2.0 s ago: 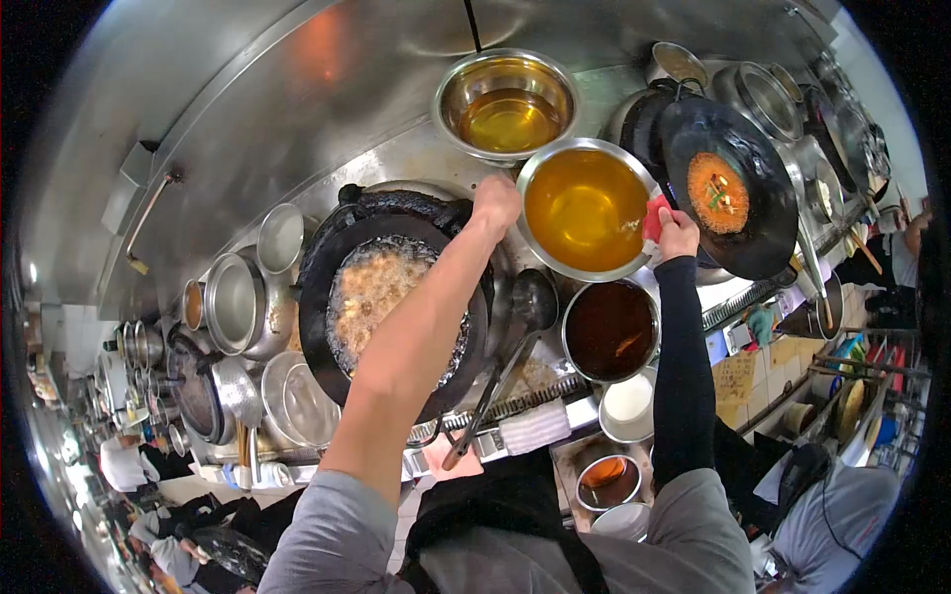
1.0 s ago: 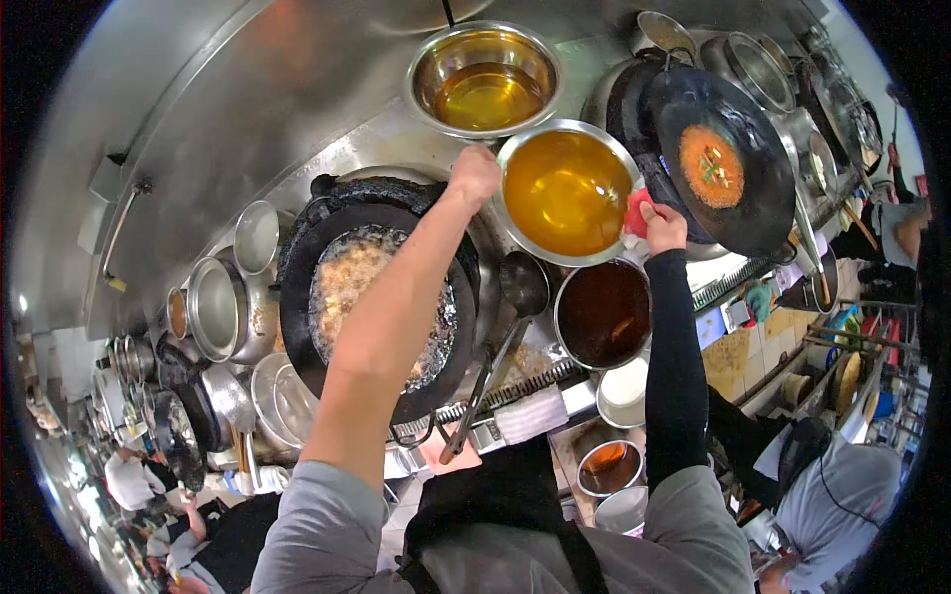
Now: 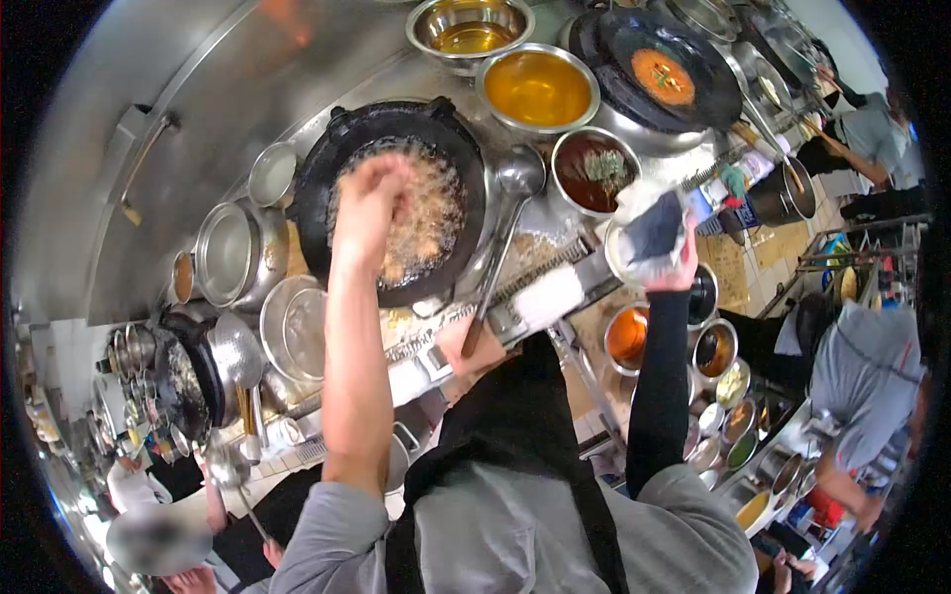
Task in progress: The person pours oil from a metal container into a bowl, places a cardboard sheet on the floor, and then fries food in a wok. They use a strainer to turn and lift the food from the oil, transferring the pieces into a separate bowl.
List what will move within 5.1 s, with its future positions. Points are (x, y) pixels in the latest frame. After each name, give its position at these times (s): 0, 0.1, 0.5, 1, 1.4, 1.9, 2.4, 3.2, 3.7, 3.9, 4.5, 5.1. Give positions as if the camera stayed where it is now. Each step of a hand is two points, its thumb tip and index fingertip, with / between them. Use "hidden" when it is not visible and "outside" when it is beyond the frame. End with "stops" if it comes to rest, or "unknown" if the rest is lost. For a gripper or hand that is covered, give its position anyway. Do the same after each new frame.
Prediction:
red and grey pot-holder cloth: (651, 233) (617, 342) (550, 437) (592, 324) (559, 291) hidden hidden hidden hidden hidden hidden hidden
brown cardboard sheet: hidden hidden (486, 512) (486, 512) (486, 512) (486, 512) (486, 512) (512, 397) (516, 394) (518, 399) (475, 451) (469, 459)
left hand: (403, 173)/(404, 164) (405, 309)/(405, 296) (435, 458)/(433, 449) (409, 406)/(406, 401) (408, 369)/(404, 365) (466, 462)/(463, 456) (452, 497)/(445, 487) (441, 472)/(436, 465) (455, 477)/(452, 469) (457, 481)/(455, 473) (428, 496)/(424, 490) (433, 503)/(428, 497)
right hand: (692, 223)/(668, 200) (668, 344)/(639, 320) (589, 445)/(569, 431) (584, 354)/(594, 341) (529, 318)/(544, 292) (516, 491)/(515, 493) (508, 477)/(506, 477) (530, 437)/(527, 440) (522, 434)/(518, 436) (523, 437)/(522, 437) (540, 465)/(548, 452) (550, 463)/(548, 457)

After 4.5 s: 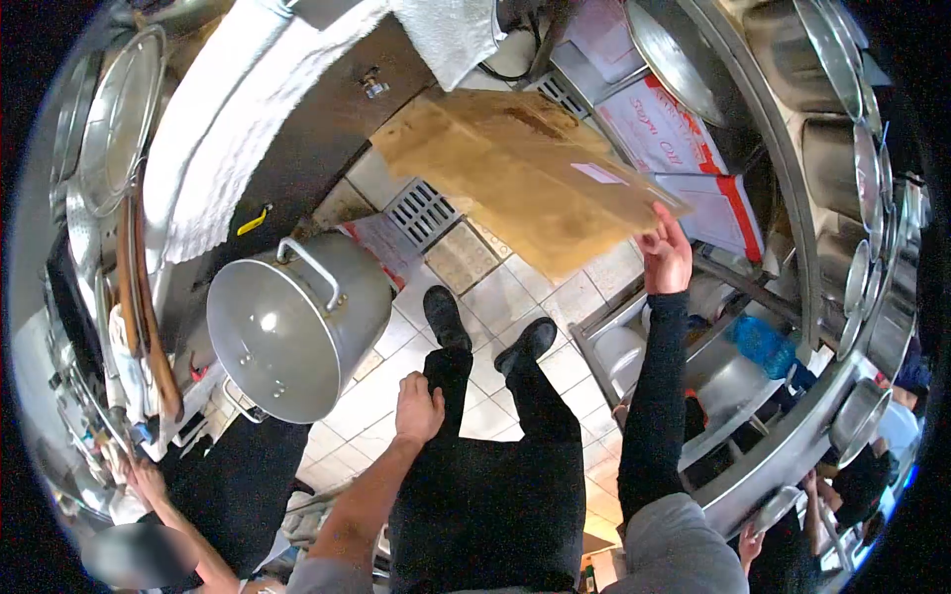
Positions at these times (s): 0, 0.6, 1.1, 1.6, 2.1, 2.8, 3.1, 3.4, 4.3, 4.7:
brown cardboard sheet: (523, 175) (524, 174) (545, 183) (521, 216) (512, 203) (498, 178) stops
white hand towel: (449, 33) (449, 33) (449, 33) (449, 33) (449, 33) (449, 33) (449, 33) (449, 33) (509, 74) (517, 47)
left hand: (438, 391)/(427, 380) (451, 403)/(439, 394) (450, 404)/(438, 395) (435, 386)/(423, 377) (425, 373)/(413, 363) (486, 422)/(478, 408) (514, 453)/(507, 431) (510, 395)/(498, 369) outside/(470, 15) (517, 26)/(494, 53)
right hand: (656, 231)/(657, 204) (696, 195)/(690, 177) (646, 257)/(642, 266) (583, 249)/(581, 253) (574, 242)/(574, 247) (565, 356)/(568, 349) (600, 379)/(600, 370) (607, 287)/(608, 276) (539, 13)/(539, 14) outside

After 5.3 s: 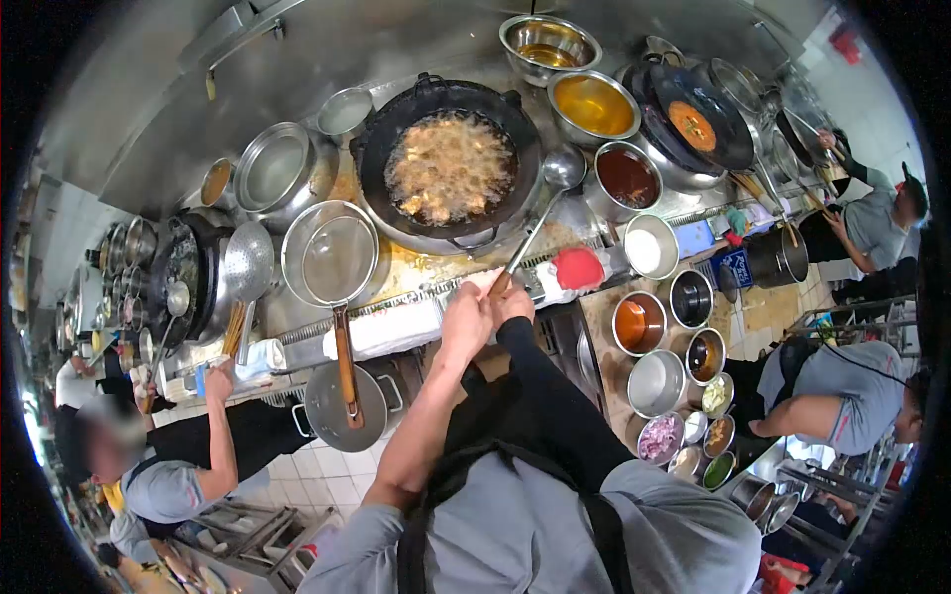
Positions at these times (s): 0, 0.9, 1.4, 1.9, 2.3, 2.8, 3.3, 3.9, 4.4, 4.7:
steel ladle with wooden handle: (535, 227) (587, 218) (565, 204) stops
fine mesh strainer with wooden handle: (337, 260) (337, 260) (337, 260) (337, 260) (341, 264) (386, 160) (493, 140) (457, 143) (429, 181) (436, 154)
long metal tongs: hidden (537, 284) (564, 271) (535, 272) stops
left hand: (484, 299)/(477, 295) (497, 311)/(497, 294) (510, 310)/(504, 287) (339, 402)/(324, 404) (371, 389)/(370, 388) (369, 391)/(367, 392) (358, 407)/(370, 408) (409, 464)/(406, 468) (388, 434)/(391, 437) (394, 448)/(398, 452)
right hand: (489, 294)/(506, 294) (583, 286)/(601, 271) (565, 265)/(567, 273) (560, 291)/(561, 279) (383, 374)/(392, 370) (453, 304)/(458, 287) (544, 227)/(545, 233) (539, 215)/(536, 192) (529, 277)/(523, 241) (545, 274)/(539, 235)

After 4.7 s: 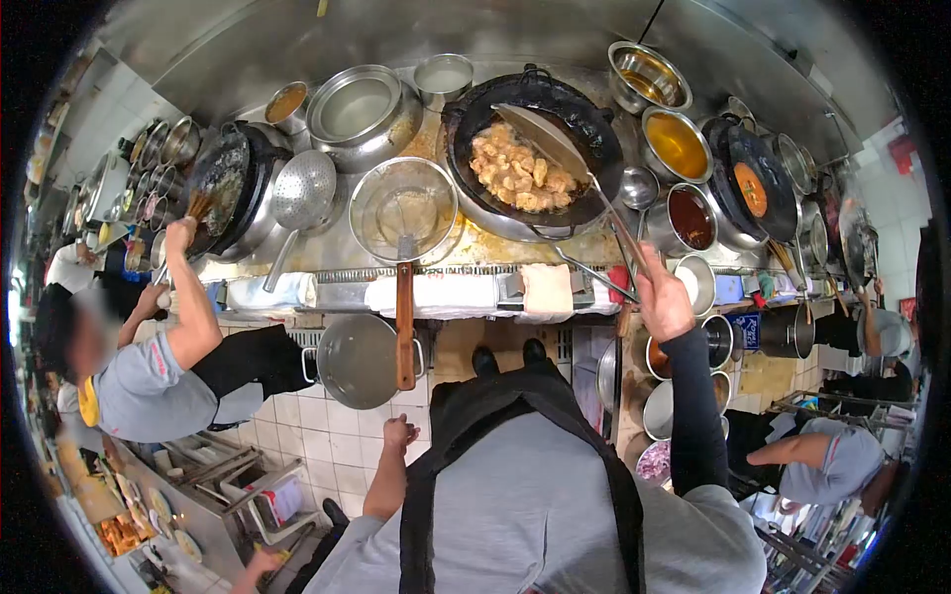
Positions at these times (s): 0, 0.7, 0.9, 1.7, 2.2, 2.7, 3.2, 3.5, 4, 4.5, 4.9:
fine mesh strainer with wooden handle: (541, 141) (563, 128) (563, 147) (537, 145) (582, 143) (537, 135) (545, 140) (550, 142) (584, 122) (563, 153) (533, 149)
right hand: (640, 276)/(644, 241) (634, 256)/(641, 228) (631, 261)/(636, 235) (617, 248)/(621, 222) (630, 233)/(627, 231) (622, 230)/(617, 214) (676, 263)/(676, 231) (641, 262)/(645, 234) (634, 240)/(643, 218) (612, 242)/(606, 239) (631, 243)/(630, 221)

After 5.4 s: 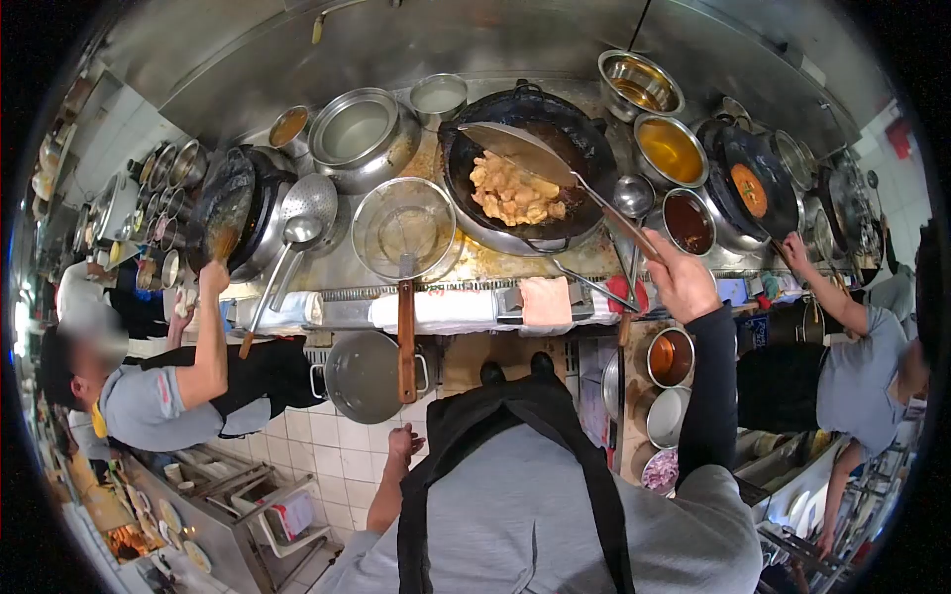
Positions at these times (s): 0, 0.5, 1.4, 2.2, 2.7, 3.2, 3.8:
fine mesh strainer with wooden handle: (517, 153) (513, 178) (556, 166) (548, 126) (584, 154) (533, 126) (458, 80)
right hand: (655, 264)/(654, 229) (609, 287)/(609, 259) (609, 249)/(606, 248) (615, 243)/(615, 225) (617, 244)/(612, 246) (599, 238)/(597, 223) (533, 202)/(538, 176)

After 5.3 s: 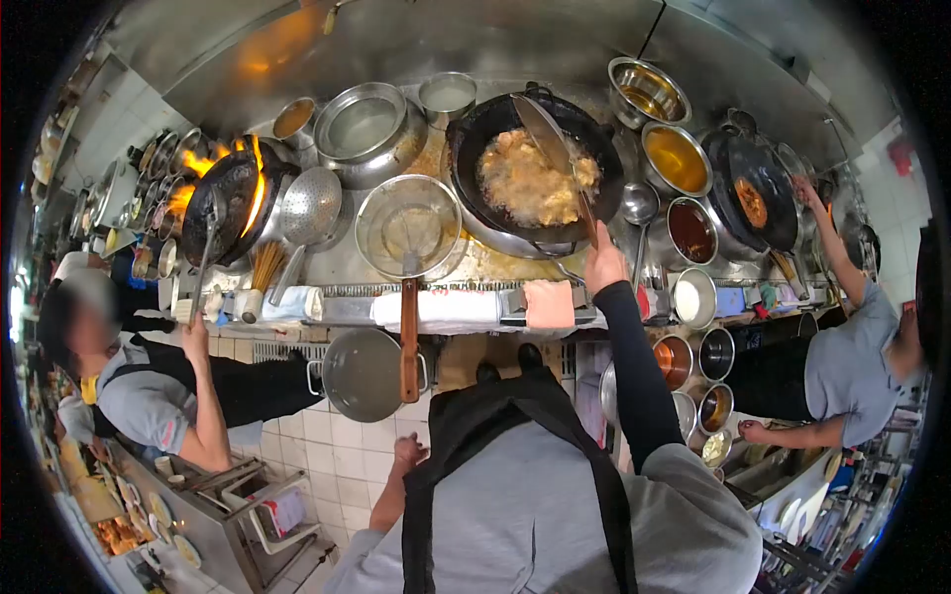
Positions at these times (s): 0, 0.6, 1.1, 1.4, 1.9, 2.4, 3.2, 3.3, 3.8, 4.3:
fine mesh strainer with wooden handle: (542, 135) (522, 121) (513, 152) (509, 162) (596, 162) (558, 188) (561, 186) (560, 185) (498, 163) (485, 131)
left hand: (422, 436)/(416, 436) (408, 421)/(410, 425) (414, 430)/(415, 434) (419, 435)/(418, 439) (407, 419)/(410, 424) (410, 428)/(412, 433) (411, 441)/(412, 445) (410, 439)/(410, 442) (400, 415)/(403, 420) (414, 433)/(414, 437)
right hand: (594, 250)/(604, 220) (573, 246)/(581, 220) (544, 266)/(545, 245) (555, 291)/(555, 266) (625, 294)/(635, 270) (639, 305)/(637, 279) (641, 310)/(633, 287) (641, 310)/(635, 288) (574, 294)/(569, 269) (556, 280)/(565, 246)

